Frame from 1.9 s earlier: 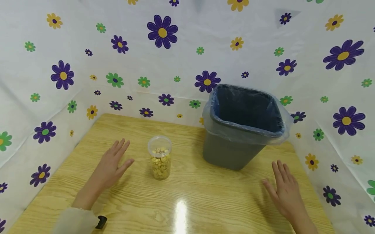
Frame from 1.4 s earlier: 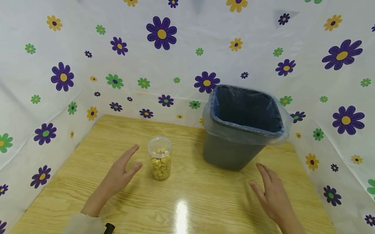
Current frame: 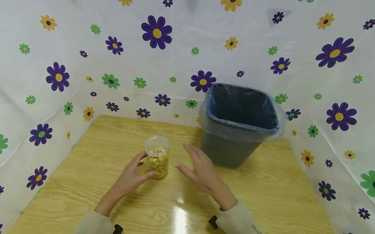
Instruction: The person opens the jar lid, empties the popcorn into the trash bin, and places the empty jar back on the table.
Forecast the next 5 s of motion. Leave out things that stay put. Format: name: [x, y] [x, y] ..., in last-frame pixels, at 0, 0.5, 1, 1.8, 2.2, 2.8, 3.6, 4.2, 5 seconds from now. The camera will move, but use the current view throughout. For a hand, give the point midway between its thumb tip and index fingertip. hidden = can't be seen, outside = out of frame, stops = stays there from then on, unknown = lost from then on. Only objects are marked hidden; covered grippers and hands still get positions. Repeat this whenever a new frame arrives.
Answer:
clear plastic jar: [158, 161] [157, 161] [157, 160] [162, 159] [164, 160] [168, 163] [171, 165] [174, 166] [175, 168]
clear plastic lid: [156, 145] [156, 145] [157, 145] [166, 145] [173, 146] [184, 151] [192, 158] [198, 164] [200, 164]
yellow popcorn: [158, 164] [157, 164] [157, 163] [160, 161] [163, 163] [166, 165] [169, 166] [174, 168] [177, 170]
left hand: [155, 160] [159, 159] [160, 157] [165, 159] [166, 160] [169, 162] [170, 164] [174, 166] [177, 169]
right hand: [181, 154] [168, 146] [160, 143] [168, 144] [174, 145] [187, 150] [193, 154] [197, 153] [197, 156]

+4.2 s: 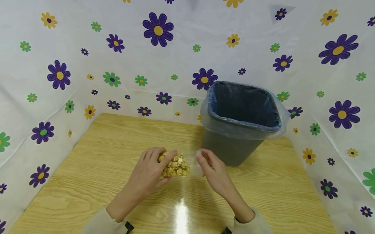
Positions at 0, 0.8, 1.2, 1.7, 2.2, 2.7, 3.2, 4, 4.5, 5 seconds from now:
clear plastic jar: [175, 164] [177, 166] [176, 166] [176, 170] [176, 174] [174, 176] [175, 175] [175, 167] stops
yellow popcorn: [175, 166] [179, 168] [178, 168] [177, 171] [175, 176] [174, 177] [175, 176] [175, 168] stops
left hand: [176, 164] [179, 167] [178, 167] [178, 168] [178, 172] [178, 173] [180, 173] [176, 166] stops
right hand: [198, 151] [199, 154] [198, 154] [195, 154] [194, 160] [195, 168] [197, 169] [206, 150] [204, 149] [198, 151]

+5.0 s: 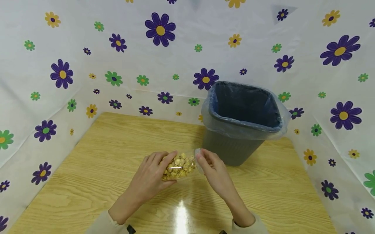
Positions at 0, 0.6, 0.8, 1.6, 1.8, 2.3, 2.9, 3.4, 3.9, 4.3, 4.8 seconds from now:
clear plastic jar: [177, 166] [176, 168] [176, 169] [175, 176] [175, 178] [174, 180] [172, 180] [169, 176] [167, 171] [164, 167] [164, 165]
clear plastic lid: [199, 161] [199, 159] [199, 159] [200, 165] [200, 166] [200, 171] [204, 168] [213, 168] [222, 171] [234, 174] [255, 176]
yellow popcorn: [178, 168] [176, 169] [176, 170] [175, 177] [175, 179] [174, 182] [172, 181] [168, 176] [165, 173] [162, 169] [161, 167]
left hand: [178, 167] [177, 168] [178, 168] [180, 173] [181, 175] [178, 176] [176, 175] [172, 171] [169, 169] [167, 166] [166, 163]
right hand: [199, 151] [198, 154] [198, 155] [197, 161] [198, 164] [198, 168] [202, 166] [210, 166] [219, 170] [231, 170] [249, 171]

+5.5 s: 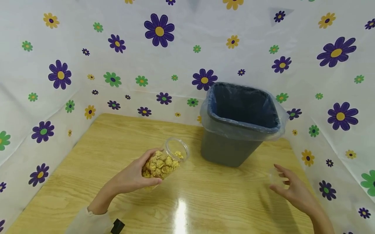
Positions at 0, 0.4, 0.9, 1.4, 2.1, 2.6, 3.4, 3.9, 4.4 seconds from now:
clear plastic lid: [273, 177] [277, 180] [278, 185] [277, 187] stops
right hand: [269, 173] [272, 175] [273, 178] [274, 180] [272, 183] [270, 183] [272, 182] [273, 171] [279, 150]

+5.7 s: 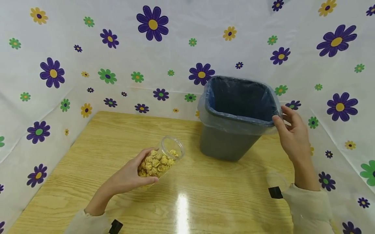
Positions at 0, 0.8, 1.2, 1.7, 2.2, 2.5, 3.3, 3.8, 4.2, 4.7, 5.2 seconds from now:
clear plastic jar: [158, 161] [155, 158] [156, 140] [165, 113] [177, 95] [183, 88] [197, 78] [203, 77] [209, 79] [214, 82] [216, 84]
yellow popcorn: [155, 164] [152, 161] [153, 143] [162, 116] [175, 97] [181, 91] [197, 81] [205, 79] [211, 82] [217, 85] [219, 87]
left hand: [160, 160] [157, 158] [157, 142] [164, 115] [175, 97] [181, 91] [195, 81] [203, 79] [208, 81] [213, 82] [215, 83]

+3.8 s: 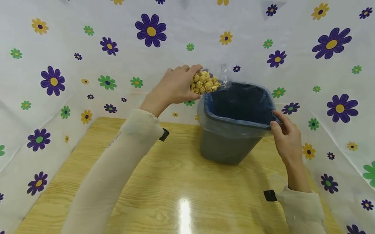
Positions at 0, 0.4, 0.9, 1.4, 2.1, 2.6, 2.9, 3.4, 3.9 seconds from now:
clear plastic jar: [202, 81] [208, 82] [213, 85] [215, 87] stops
yellow popcorn: [204, 83] [210, 86] [216, 88] [218, 90] [219, 93] [222, 96] [222, 98] [222, 99] [219, 99]
left hand: [202, 83] [207, 85] [212, 86] stops

